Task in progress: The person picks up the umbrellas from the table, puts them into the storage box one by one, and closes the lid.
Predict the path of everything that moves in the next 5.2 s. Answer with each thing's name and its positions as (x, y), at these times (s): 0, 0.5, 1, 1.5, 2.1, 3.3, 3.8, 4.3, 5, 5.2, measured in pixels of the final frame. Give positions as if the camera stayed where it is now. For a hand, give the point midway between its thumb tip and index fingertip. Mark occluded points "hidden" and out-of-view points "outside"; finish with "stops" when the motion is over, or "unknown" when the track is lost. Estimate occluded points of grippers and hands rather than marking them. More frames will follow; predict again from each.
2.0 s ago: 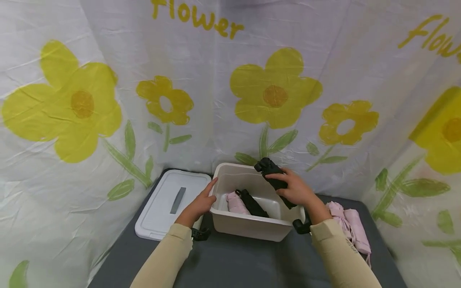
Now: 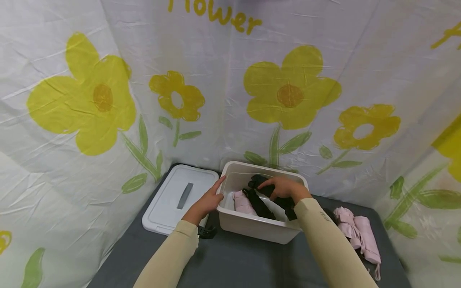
black folded umbrella: (272, 194) (274, 197) (273, 199) (273, 206) stops
right hand: (261, 193) (263, 196) (262, 197) (267, 189) (270, 188) (303, 190) (310, 199) (311, 210) (315, 216) (315, 218)

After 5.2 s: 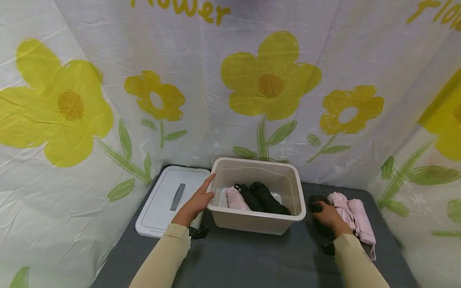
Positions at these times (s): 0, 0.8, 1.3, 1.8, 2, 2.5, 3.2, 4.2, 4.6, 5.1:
black umbrella in sleeve: (322, 218) (322, 215) (321, 216) (316, 217) (317, 213) (317, 207) (317, 197) (297, 182) (284, 178) (271, 179)
right hand: (309, 208) (309, 209) (310, 210) (310, 208) (310, 205) (310, 199) (309, 190) (289, 177) (276, 173) (263, 176)

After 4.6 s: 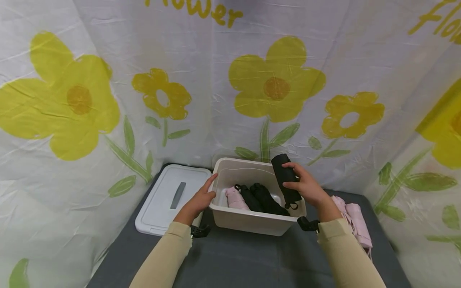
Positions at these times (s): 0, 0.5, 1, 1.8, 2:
black umbrella in sleeve: (287, 179) (275, 180) (265, 185) (255, 189) (253, 191)
right hand: (278, 175) (265, 177) (256, 183) (250, 188) (248, 189)

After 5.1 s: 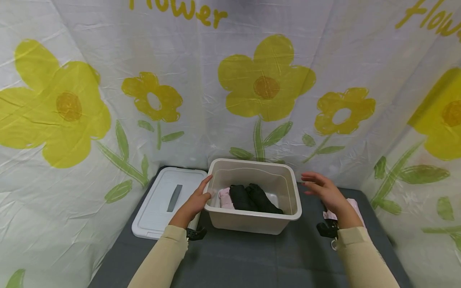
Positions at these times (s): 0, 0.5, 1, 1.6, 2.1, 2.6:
right hand: (299, 178) (307, 184) (312, 194) (320, 205) (325, 207) (321, 207)

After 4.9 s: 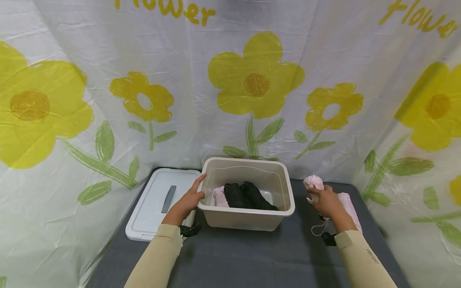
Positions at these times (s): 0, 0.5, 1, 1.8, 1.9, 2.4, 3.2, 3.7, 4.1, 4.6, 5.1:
pink umbrella with black lining: (319, 194) (315, 188) (310, 181) (305, 173) (304, 172) (291, 167) (264, 164) (251, 171) (249, 176) (249, 189) (249, 189)
right hand: (305, 196) (302, 191) (299, 185) (294, 179) (293, 179) (282, 176) (257, 174) (246, 181) (243, 182) (255, 181) (264, 183)

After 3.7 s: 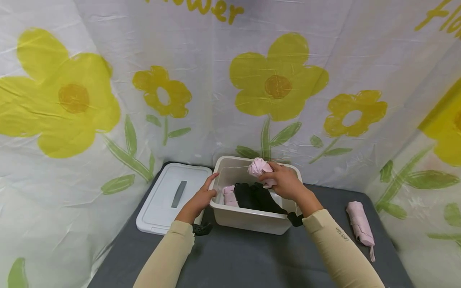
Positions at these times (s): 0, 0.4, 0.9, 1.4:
pink umbrella with black lining: (264, 173) (262, 178) (261, 191) (261, 191)
right hand: (260, 183) (256, 183) (268, 183) (277, 186)

